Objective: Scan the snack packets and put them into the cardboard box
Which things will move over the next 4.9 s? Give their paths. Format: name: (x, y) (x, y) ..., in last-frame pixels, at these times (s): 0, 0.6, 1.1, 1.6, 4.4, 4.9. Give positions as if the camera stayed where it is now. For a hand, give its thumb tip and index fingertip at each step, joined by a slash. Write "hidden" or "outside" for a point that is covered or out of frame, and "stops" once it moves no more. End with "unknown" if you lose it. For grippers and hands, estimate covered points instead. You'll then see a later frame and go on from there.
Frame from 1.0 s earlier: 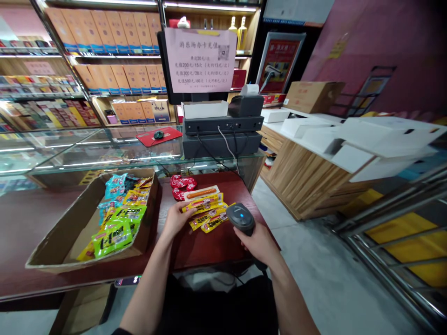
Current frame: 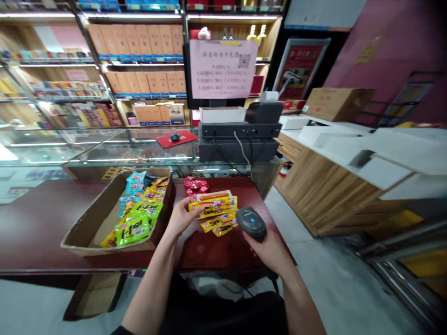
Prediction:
gray handheld barcode scanner: (252, 225) (209, 212) (220, 213) (266, 226) (207, 220) (247, 225)
long yellow snack packet: (213, 205) (115, 216) (111, 230) stops
long yellow snack packet: (226, 227) (226, 227) (226, 227) (226, 227) (126, 208) (121, 222)
left hand: (205, 207)/(199, 207) (101, 211)/(96, 218) (141, 200)/(137, 206) (218, 206)/(215, 209) (120, 211)/(117, 211) (192, 204)/(189, 203)
right hand: (244, 232)/(247, 236) (204, 221)/(207, 219) (215, 222)/(218, 219) (259, 233)/(261, 229) (202, 230)/(205, 224) (240, 234)/(241, 231)

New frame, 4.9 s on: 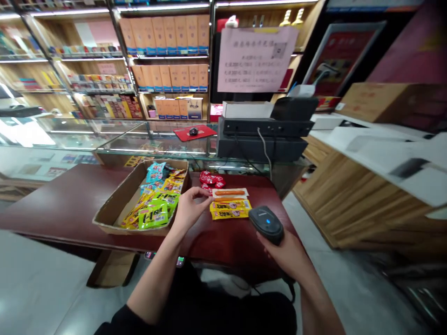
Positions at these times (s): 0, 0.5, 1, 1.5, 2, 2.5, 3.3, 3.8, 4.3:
gray handheld barcode scanner: (267, 225) (282, 231) (274, 228) (274, 230) (259, 218) (227, 210) (258, 217) (280, 231) (272, 233)
long yellow snack packet: (230, 204) (230, 203) (229, 202) (231, 203) (208, 181) (136, 191) (137, 208) stops
left hand: (212, 198)/(209, 196) (220, 205)/(212, 201) (223, 204)/(218, 202) (224, 203)/(219, 202) (198, 190)/(190, 192) (132, 198)/(124, 203) (199, 195)/(196, 194) (223, 212)/(219, 209) (226, 211)/(220, 206)
right hand: (259, 234)/(260, 231) (275, 238)/(275, 235) (268, 235)/(267, 232) (269, 236)/(267, 233) (253, 225)/(253, 224) (222, 216)/(223, 213) (252, 223)/(252, 222) (275, 237)/(273, 236) (268, 240)/(267, 238)

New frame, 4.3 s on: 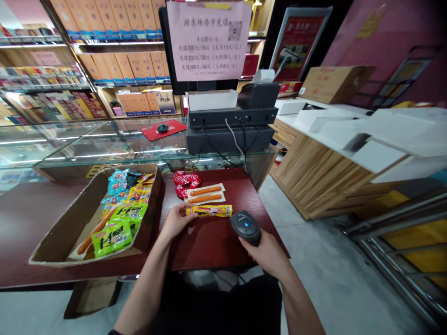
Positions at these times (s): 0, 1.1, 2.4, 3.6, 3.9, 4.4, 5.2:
gray handheld barcode scanner: (247, 228) (234, 220) (238, 208) (228, 190) (228, 190) (216, 192) (211, 182)
long yellow snack packet: (209, 210) (182, 194) (98, 231) stops
yellow sausage packet with clear back: (206, 199) (206, 199) (206, 198) (196, 186) (195, 185) (130, 188) (90, 228)
left hand: (199, 214)/(194, 208) (160, 207)/(155, 200) (196, 202)/(195, 193) (183, 187)/(184, 190) (184, 188)/(186, 191) (101, 209)/(104, 210) (129, 207)/(127, 204)
right hand: (242, 237)/(242, 233) (228, 230)/(231, 228) (233, 218)/(235, 213) (220, 199)/(226, 204) (220, 198)/(224, 204) (207, 199)/(210, 205) (203, 191)/(207, 197)

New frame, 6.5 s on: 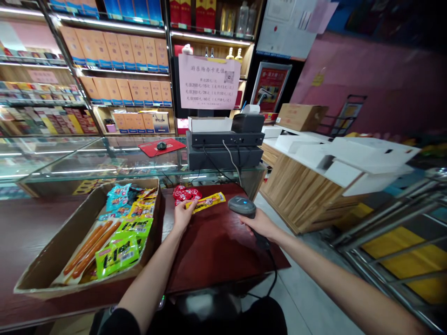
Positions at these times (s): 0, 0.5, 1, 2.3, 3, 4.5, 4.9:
gray handheld barcode scanner: (244, 208) (246, 208) (233, 206) (242, 210) (237, 212) (211, 211) (203, 210)
yellow sausage packet with clear back: (206, 202) (207, 201) (157, 199) (88, 248) stops
red snack packet: (182, 198) (182, 198) (182, 198) (182, 198) (198, 206) (65, 222) (63, 257)
left hand: (197, 200)/(196, 203) (199, 201)/(197, 204) (136, 215)/(132, 219) (184, 202)/(174, 198) (196, 205)/(192, 203) (66, 224)/(56, 225) (64, 232)/(56, 225)
right hand: (237, 216)/(243, 218) (237, 217)/(244, 219) (225, 214)/(231, 220) (235, 219)/(240, 223) (229, 222)/(234, 228) (205, 221)/(211, 226) (196, 221)/(203, 226)

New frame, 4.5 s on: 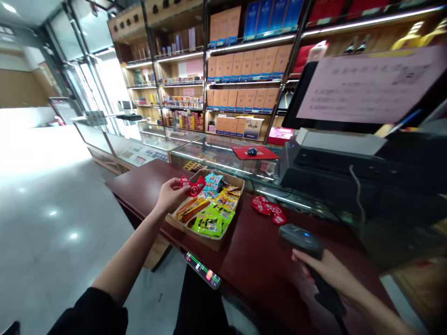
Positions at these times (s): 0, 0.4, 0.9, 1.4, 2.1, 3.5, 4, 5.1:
gray handheld barcode scanner: (303, 244) (292, 237) (337, 256) (367, 288) (342, 272) (344, 267) (303, 240) (347, 271)
red snack packet: (193, 186) (184, 206) stops
red snack packet: (277, 214) (277, 214) (277, 214) (277, 216) (281, 237) (296, 231) (200, 186) (181, 202)
left hand: (193, 187)/(187, 185) (188, 191)/(185, 185) (285, 216)/(288, 209) (287, 228)/(288, 217) (285, 246)/(275, 237) (293, 232)/(282, 225) (198, 192)/(191, 190) (266, 218)/(257, 205)
right hand: (292, 249)/(295, 261) (280, 243)/(285, 253) (320, 261)/(324, 271) (345, 289)/(351, 297) (324, 275)/(331, 287) (323, 270)/(330, 281) (292, 245)/(296, 257) (327, 274)/(334, 286)

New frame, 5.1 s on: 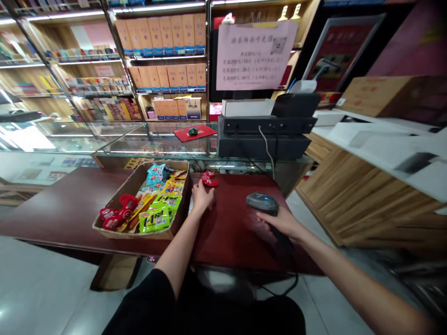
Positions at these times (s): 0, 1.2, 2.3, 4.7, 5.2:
gray handheld barcode scanner: (264, 206) (252, 192) (227, 193) hidden hidden
shallow cardboard box: (146, 200) (146, 200) (146, 200) (228, 218) (232, 230)
red snack packet: (209, 180) (221, 185) (151, 177) (226, 203) (226, 203)
left hand: (213, 189)/(204, 181) (215, 187)/(212, 183) (144, 180)/(138, 177) unknown
right hand: (254, 214)/(259, 219) (244, 200)/(249, 207) (219, 203)/(226, 210) (259, 251)/(250, 240) (289, 265)/(294, 240)

